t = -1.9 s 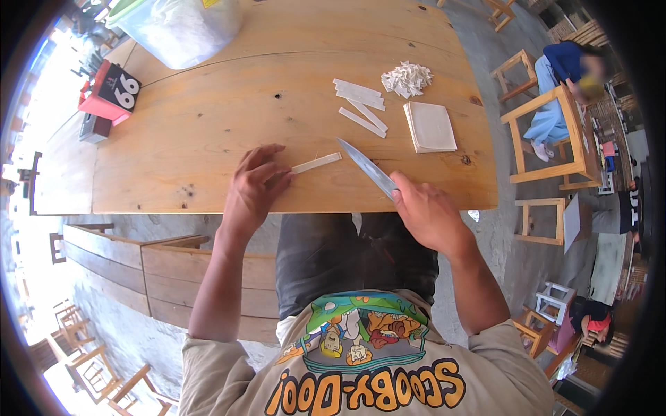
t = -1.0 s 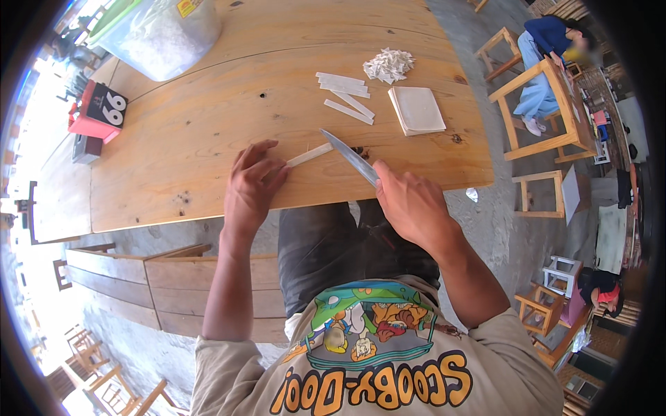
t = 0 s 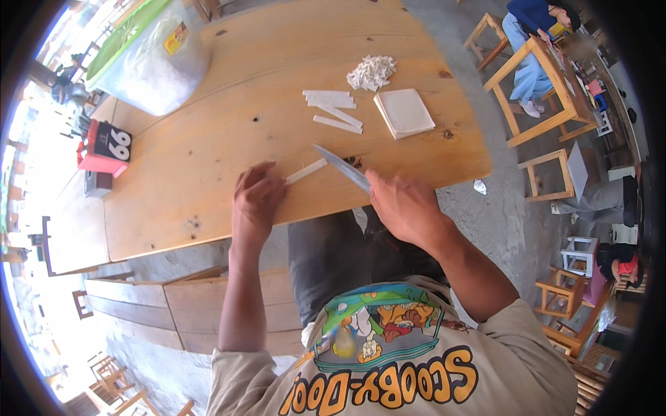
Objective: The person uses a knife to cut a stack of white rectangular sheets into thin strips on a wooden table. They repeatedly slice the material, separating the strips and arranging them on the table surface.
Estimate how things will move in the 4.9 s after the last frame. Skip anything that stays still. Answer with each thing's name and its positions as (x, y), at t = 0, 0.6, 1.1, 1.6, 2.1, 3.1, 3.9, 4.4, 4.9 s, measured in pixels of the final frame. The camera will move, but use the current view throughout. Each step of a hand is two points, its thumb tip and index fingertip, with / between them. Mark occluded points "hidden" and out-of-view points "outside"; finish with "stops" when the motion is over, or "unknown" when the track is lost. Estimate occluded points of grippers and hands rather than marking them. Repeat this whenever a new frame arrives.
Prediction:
large steel kitchen knife: (354, 176) (398, 135) (355, 168) (351, 161) stops
left hand: (284, 189)/(281, 181) (290, 190)/(286, 186) (304, 181)/(298, 169) (315, 174)/(307, 163) (319, 173)/(312, 161) (322, 175)/(319, 166) stops
right hand: (375, 192)/(380, 184) (408, 162)/(406, 147) (383, 198)/(364, 157) (393, 186)/(360, 157) (398, 180)/(362, 152) (393, 179)/(364, 153) (396, 179)/(362, 152) (393, 181)/(366, 153) (386, 194)/(362, 157)

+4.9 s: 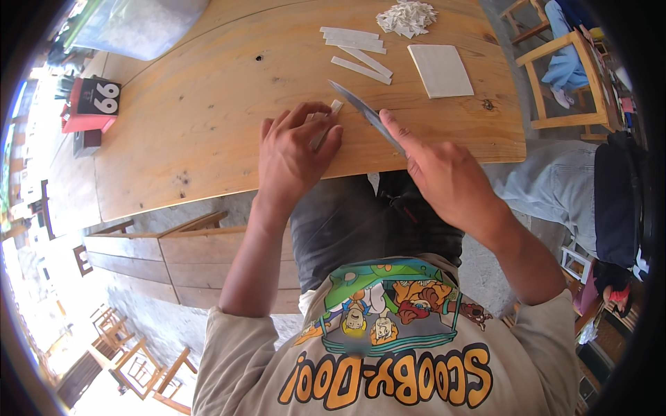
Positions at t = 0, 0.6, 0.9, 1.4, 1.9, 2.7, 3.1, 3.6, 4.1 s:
large steel kitchen knife: (374, 119) (369, 130) (379, 123) (381, 150) (378, 141) (364, 132) (357, 133) (361, 134) (353, 124)
narrow folded white strip: (326, 123) (331, 130) (327, 134) (329, 130) (328, 130) (328, 136) stops
left hand: (334, 131)/(333, 121) (338, 142)/(335, 125) (332, 142)/(327, 123) (332, 136)/(322, 133) (335, 132)/(323, 140) (319, 138)/(328, 123) (327, 141)/(330, 125) stops
right hand: (411, 161)/(387, 113) (392, 170)/(383, 124) (403, 165)/(394, 117) (401, 190)/(396, 143) (403, 180)/(396, 137) (395, 189)/(377, 134) (386, 194)/(372, 138) (394, 192)/(376, 139) (384, 181)/(364, 128)

